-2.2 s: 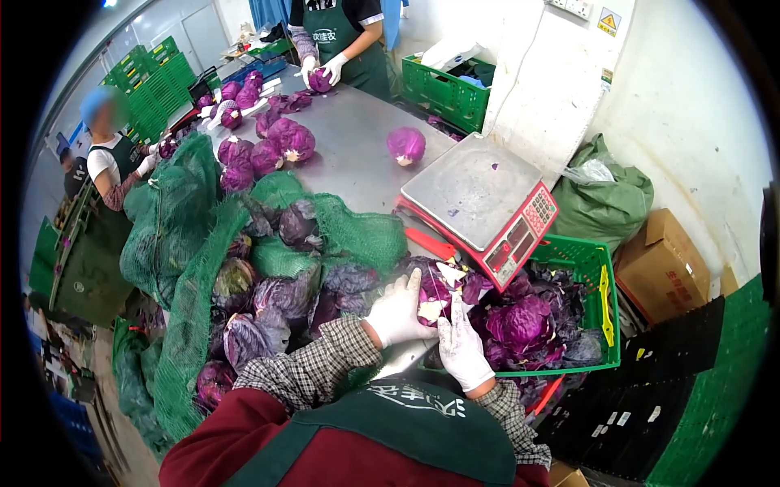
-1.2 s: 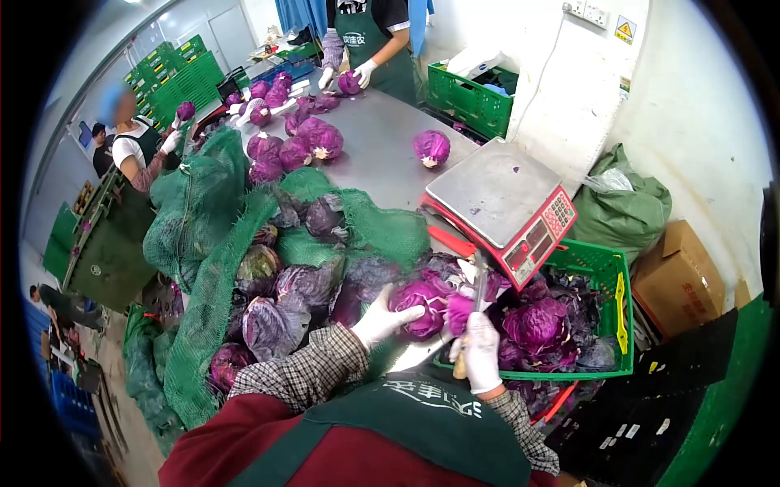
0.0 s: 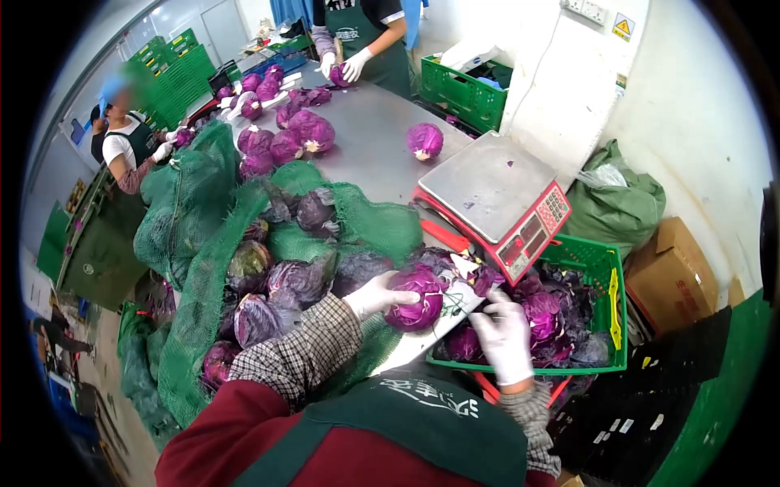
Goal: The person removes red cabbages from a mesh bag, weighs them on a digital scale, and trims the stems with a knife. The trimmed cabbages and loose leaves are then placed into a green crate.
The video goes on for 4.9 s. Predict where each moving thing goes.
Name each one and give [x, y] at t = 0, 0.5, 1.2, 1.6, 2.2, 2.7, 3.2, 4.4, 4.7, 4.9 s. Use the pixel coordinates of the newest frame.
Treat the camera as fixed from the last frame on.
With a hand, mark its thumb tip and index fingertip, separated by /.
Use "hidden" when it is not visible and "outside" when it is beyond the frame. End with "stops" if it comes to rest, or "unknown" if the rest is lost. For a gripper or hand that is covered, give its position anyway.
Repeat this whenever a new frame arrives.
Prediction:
bright purple cabbage: [414, 300] [408, 293] [412, 290] [413, 289] [412, 285] [410, 308] [411, 313] [389, 268] [386, 259] [366, 238]
knife: [469, 312] [522, 298] [444, 302] [446, 298] [447, 291] [448, 285] [461, 279] [441, 237] [445, 260] [422, 297]
left hand: [415, 299]/[415, 278] [410, 285]/[410, 275] [416, 273]/[412, 275] [415, 269]/[415, 268] [409, 266]/[409, 274] [410, 316]/[408, 279] [406, 323]/[407, 280] [351, 258]/[394, 236] [346, 254]/[386, 228] [325, 236]/[368, 213]
right hand: [480, 317]/[495, 296] [504, 323]/[508, 311] [440, 323]/[443, 320] [449, 319]/[451, 304] [479, 309]/[482, 309] [433, 315]/[442, 303] [459, 315]/[457, 293] [426, 283]/[430, 269] [431, 287]/[434, 284] [422, 339]/[413, 333]

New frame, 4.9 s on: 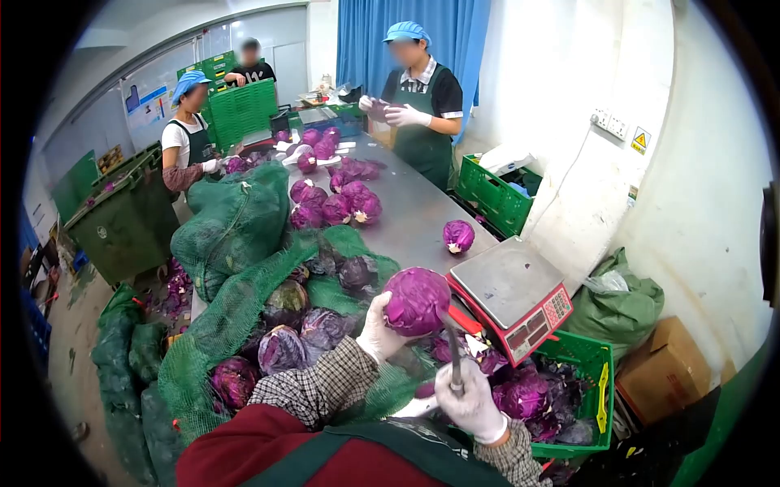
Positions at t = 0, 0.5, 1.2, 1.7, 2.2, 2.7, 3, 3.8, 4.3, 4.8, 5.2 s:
bright purple cabbage: [416, 302] [428, 303] [428, 300] [414, 291] [423, 348] [408, 384] [392, 375] [381, 354] [398, 310] [367, 195] [329, 177]
knife: [453, 351] [471, 301] [480, 302] [455, 363] [483, 326] [479, 290] [458, 304] [427, 285] [431, 278] [433, 274] [420, 283]
small purple cabbage leaf: hidden hidden hidden hidden hidden [463, 328] [428, 313] [406, 322] [386, 295] [402, 296] [402, 296]
left hand: [389, 292]/[417, 284] [399, 298]/[431, 285] [405, 296]/[430, 281] [388, 285]/[416, 275] [396, 325]/[444, 322] [387, 361]/[448, 353] [373, 352]/[430, 351] [368, 335]/[405, 330] [407, 304]/[431, 298] [344, 181]/[361, 182] [339, 171]/[311, 169]
right hand: [446, 384]/[442, 377] [446, 337]/[458, 327] [449, 344]/[458, 329] [445, 376]/[453, 360] [463, 363]/[473, 344] [479, 320]/[480, 309] [450, 345]/[442, 324] [417, 313]/[416, 306] [382, 288]/[383, 289] [423, 287]/[421, 291] [412, 303]/[411, 304]

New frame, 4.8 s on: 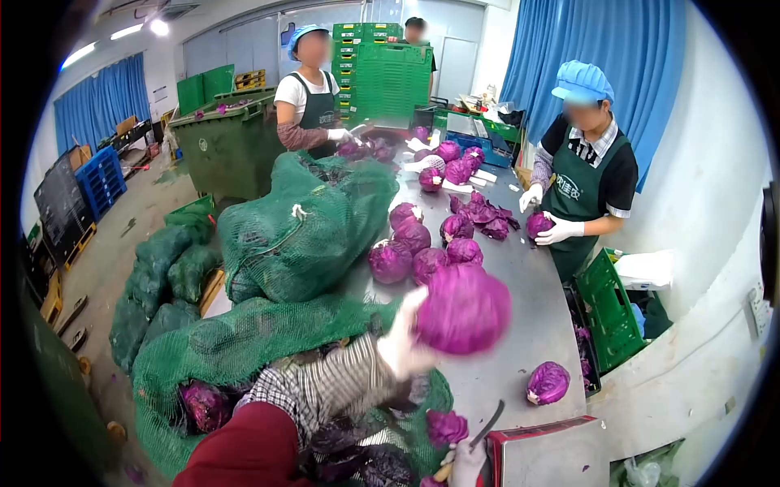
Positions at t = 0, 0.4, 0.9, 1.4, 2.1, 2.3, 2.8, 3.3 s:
bright purple cabbage: [462, 309] [439, 226] [445, 222] stops
knife: [485, 430] [464, 427] [465, 427] [465, 430] [460, 431] [460, 429] [460, 433] [401, 471]
left hand: [431, 291]/[461, 294] [453, 228]/[418, 208] [493, 320]/[500, 294] outside [258, 474]/[246, 446] [254, 470]/[243, 447] [247, 465]/[231, 440] [180, 434]/[161, 399]
right hand: [462, 439]/[458, 440] [438, 446]/[437, 446] [443, 442]/[436, 448] [445, 444]/[435, 449] [442, 440]/[434, 446] [446, 438]/[437, 444] [445, 439]/[440, 441] [382, 486]/[389, 477]

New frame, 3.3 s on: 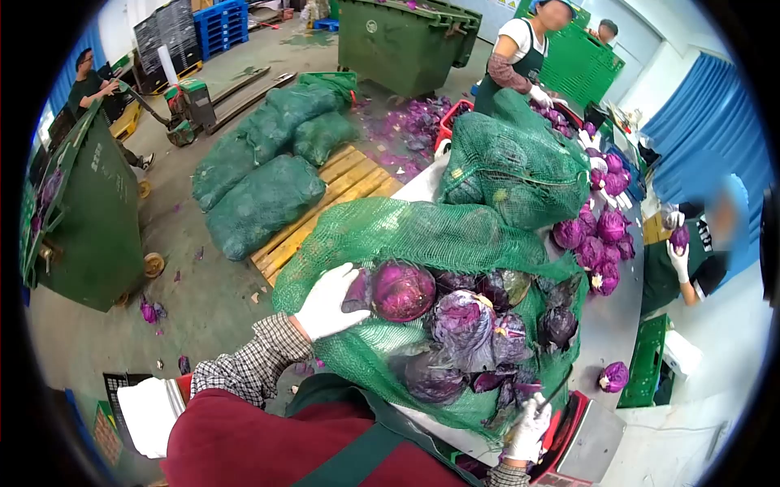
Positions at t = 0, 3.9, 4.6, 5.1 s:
open green mesh bag: [427, 298] hidden hidden [484, 290]

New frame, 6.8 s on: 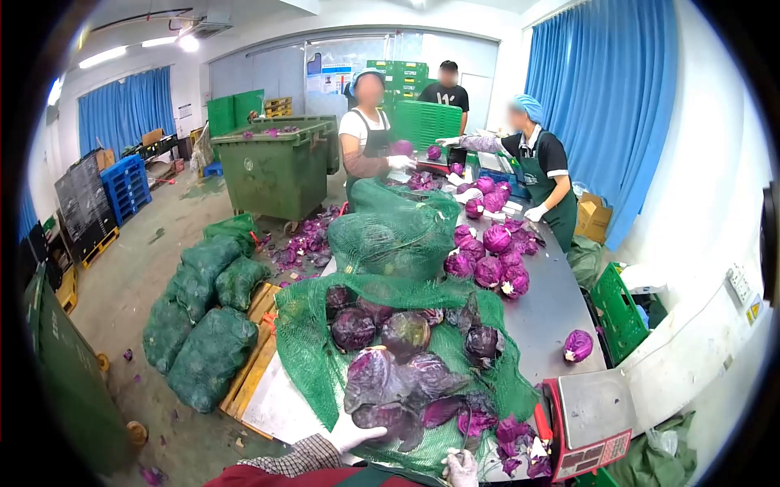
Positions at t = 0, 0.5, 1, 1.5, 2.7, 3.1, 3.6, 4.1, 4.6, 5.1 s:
knife: hidden [499, 431] [512, 452] [476, 463] [496, 431] outside [497, 443] [493, 434] [489, 426] [587, 481]
red cabbage with dark outer leaves: [389, 426] [425, 422] [478, 441] [459, 443] [463, 444] [474, 440] [477, 446] [486, 449] [447, 443] [473, 452]
grayish purple cabbage leaf: hidden hidden hidden hidden [499, 408] outside hidden hidden hidden hidden
left hand: [384, 430]/[356, 396] [391, 406]/[416, 401] [484, 458]/[485, 413] [462, 462]/[457, 413] [455, 468]/[469, 419] [474, 460]/[489, 412] [474, 468]/[491, 425] [486, 466]/[497, 429] [445, 448]/[431, 407] [472, 470]/[488, 424]
right hand: [447, 457]/[449, 451] [470, 460]/[479, 445] [488, 470]/[494, 460] [472, 474]/[473, 472] [488, 457]/[500, 435] outside [488, 461]/[502, 446] [499, 452]/[504, 443] [475, 457]/[488, 444] outside

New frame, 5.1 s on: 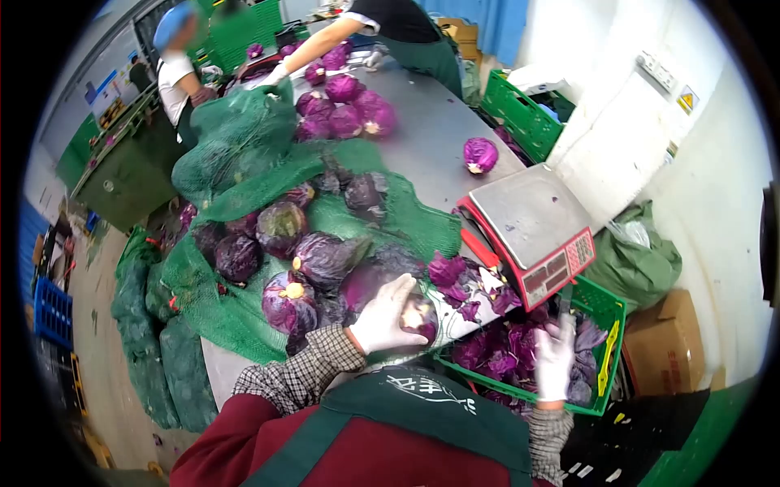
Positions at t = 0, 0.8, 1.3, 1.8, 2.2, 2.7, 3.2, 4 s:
knife: [565, 304] [482, 299] [423, 292] [437, 297] [435, 300] [434, 284] [556, 307] [457, 311]
red cabbage with dark outer leaves: [411, 319] [383, 309] [406, 306] [413, 305] [405, 310] [417, 313] [381, 300] [382, 302]
left hand: [421, 341]/[407, 281] [378, 325]/[364, 285] [416, 333]/[391, 278] [424, 333]/[401, 278] [411, 340]/[395, 283] [422, 344]/[410, 287] [381, 305]/[364, 273] [375, 318]/[358, 269]
right hand: [537, 335]/[557, 317] [505, 332]/[505, 319] [429, 322]/[440, 295] [436, 313]/[438, 298] [426, 311]/[435, 296] [440, 313]/[444, 310] [529, 326]/[539, 317] [470, 314]/[470, 307]

